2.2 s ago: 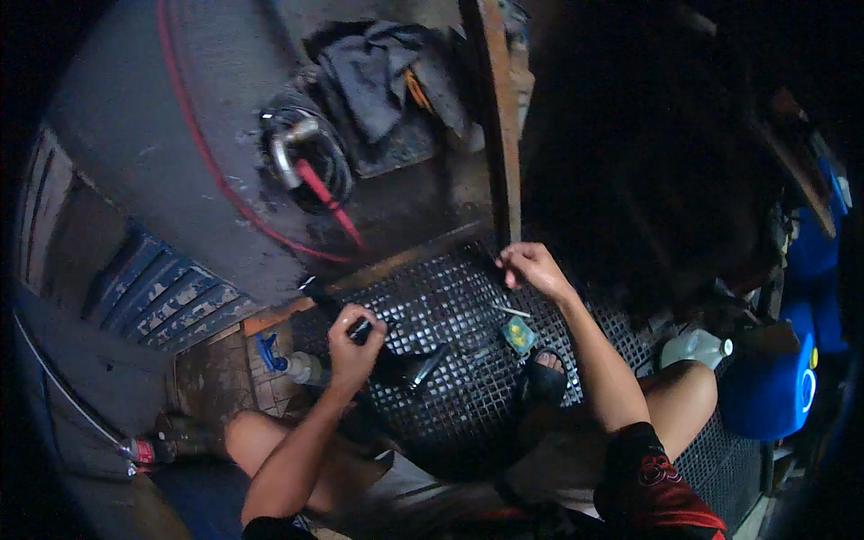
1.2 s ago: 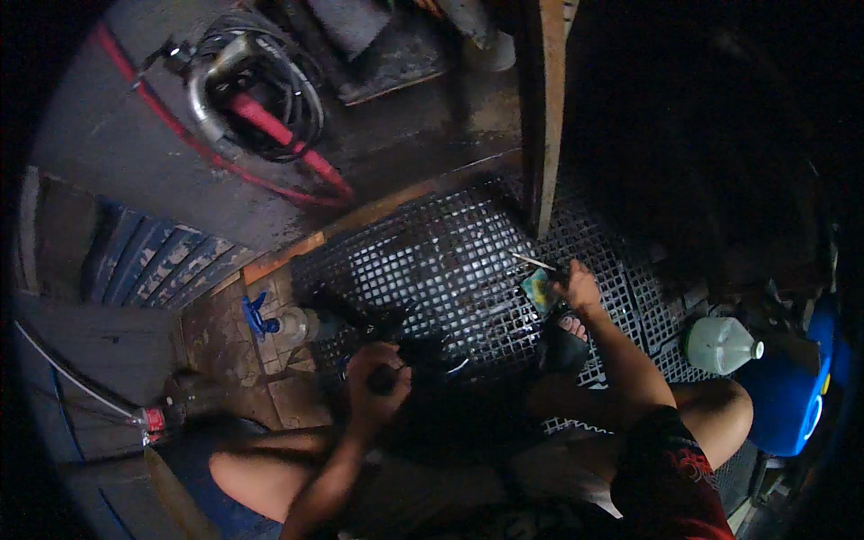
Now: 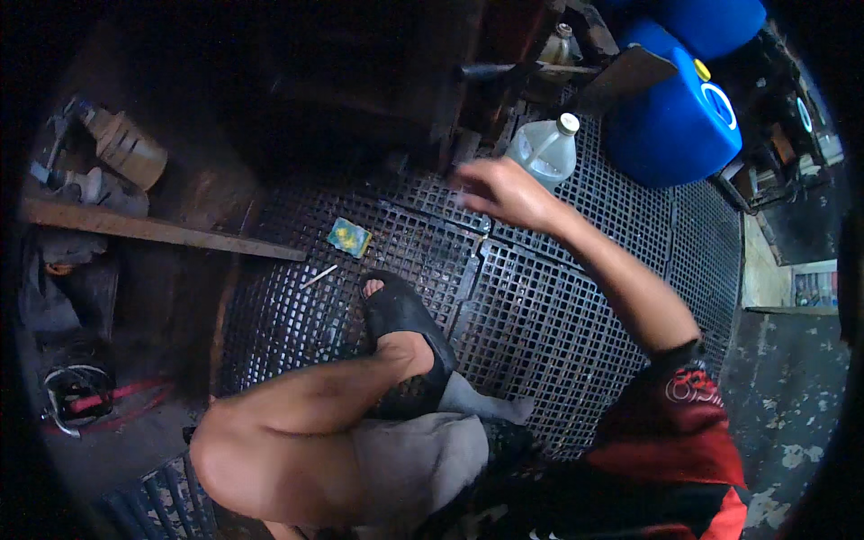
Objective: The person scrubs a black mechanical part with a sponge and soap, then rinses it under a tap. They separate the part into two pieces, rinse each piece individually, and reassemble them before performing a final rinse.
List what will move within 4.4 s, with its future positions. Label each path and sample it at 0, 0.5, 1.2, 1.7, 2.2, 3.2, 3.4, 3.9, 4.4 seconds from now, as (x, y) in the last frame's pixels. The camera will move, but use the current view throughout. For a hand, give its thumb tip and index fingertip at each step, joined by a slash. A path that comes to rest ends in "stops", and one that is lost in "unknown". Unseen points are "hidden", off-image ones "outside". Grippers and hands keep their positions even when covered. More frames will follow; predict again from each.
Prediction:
black metal swingarm: hidden (254, 436) (254, 447) (254, 441) (257, 445) (255, 452) (258, 459) (260, 448) (265, 443)
small dark metal block: hidden (525, 311) (458, 268) (402, 233) (379, 178) (138, 263) hidden hidden hidden
left hand: (240, 464)/(230, 456) (235, 449)/(226, 442) (246, 462)/(230, 458) (251, 469)/(235, 464) (248, 483)/(237, 480) (263, 455)/(245, 459) (261, 454)/(246, 456) (255, 439)/(242, 441) (257, 438)/(245, 438)
right hand: (447, 207)/(444, 189) (535, 305)/(536, 296) (430, 302)/(423, 298) (392, 227)/(387, 224) (386, 187)/(377, 174) (139, 256)/(113, 203) unknown

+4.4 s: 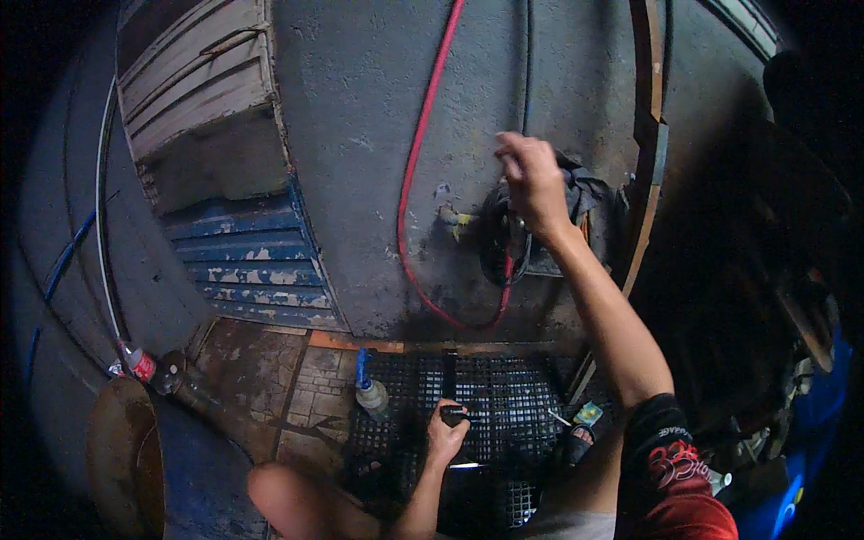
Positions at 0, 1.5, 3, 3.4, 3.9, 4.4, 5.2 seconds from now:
black metal swingarm: (459, 429) (438, 426) (435, 417) stops
small dark metal block: hidden (482, 364) (485, 350) (566, 227) (547, 274) (506, 330) (550, 282)
left hand: (460, 421)/(455, 410) (434, 429)/(431, 417) (437, 418)/(434, 405) (445, 403)/(437, 392) stops
right hand: (514, 164)/(508, 139) (485, 359)/(490, 354) (486, 344)/(493, 338) (559, 218)/(576, 209) (559, 259)/(559, 255) (502, 329)/(512, 319) (554, 273)/(557, 254)

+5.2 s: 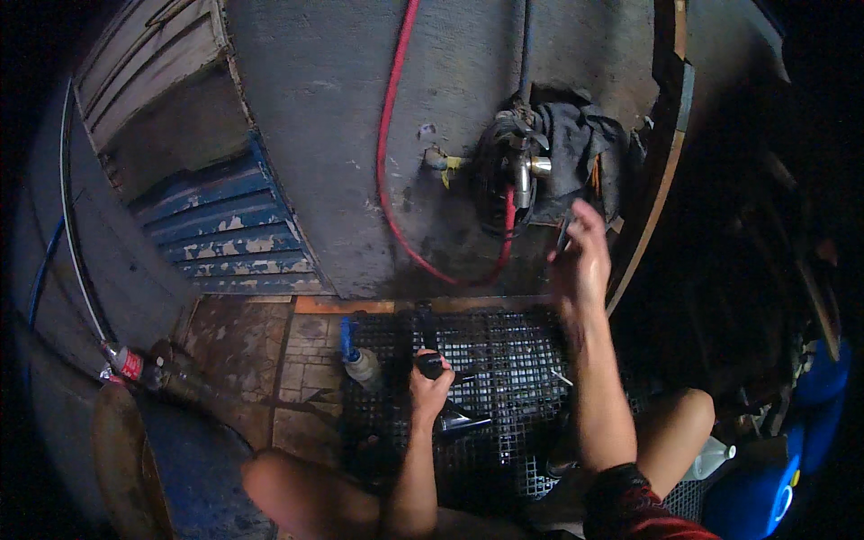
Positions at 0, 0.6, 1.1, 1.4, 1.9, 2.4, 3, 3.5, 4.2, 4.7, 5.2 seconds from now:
black metal swingarm: (441, 386) (446, 389) (446, 388) (447, 389) (446, 388) (460, 385) (435, 392) (459, 394) (453, 358) (477, 321) (456, 338)
small dark metal block: (566, 235) (533, 282) (513, 309) (493, 324) (499, 327) (544, 326) (589, 325) hidden hidden hidden hidden
left hand: (449, 371)/(441, 362) (454, 373)/(446, 363) (451, 372)/(443, 362) (453, 371)/(445, 363) (452, 371)/(443, 363) (471, 375)/(451, 352) (427, 367)/(410, 361) (349, 369)/(362, 378) (275, 346)/(292, 310) (275, 323)/(330, 277) (407, 304)/(408, 332)
right hand: (570, 224)/(572, 201) (534, 101)/(533, 64) (511, 288)/(507, 294) (499, 308)/(477, 314) (504, 307)/(491, 307) (545, 86)/(545, 75) (587, 324)/(595, 314) (552, 372)/(546, 369) (563, 346)/(549, 340) (595, 327)/(587, 311) (535, 351)/(520, 339)

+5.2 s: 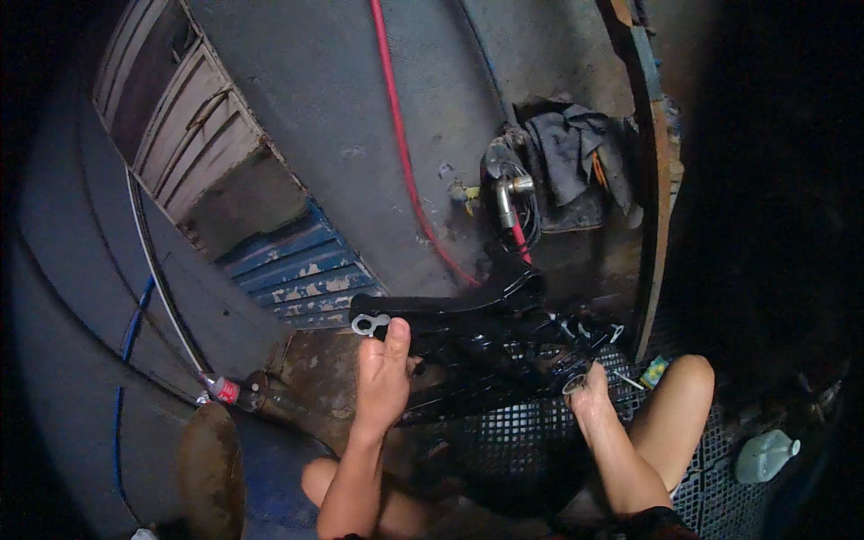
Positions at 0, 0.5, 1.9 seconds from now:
black metal swingarm: (479, 344) (473, 351) (505, 402)
left hand: (395, 318)/(409, 339) (402, 322)/(413, 340) (431, 408)/(456, 438)
right hand: (578, 352)/(563, 342) (569, 351)/(556, 342) (578, 314)/(578, 305)

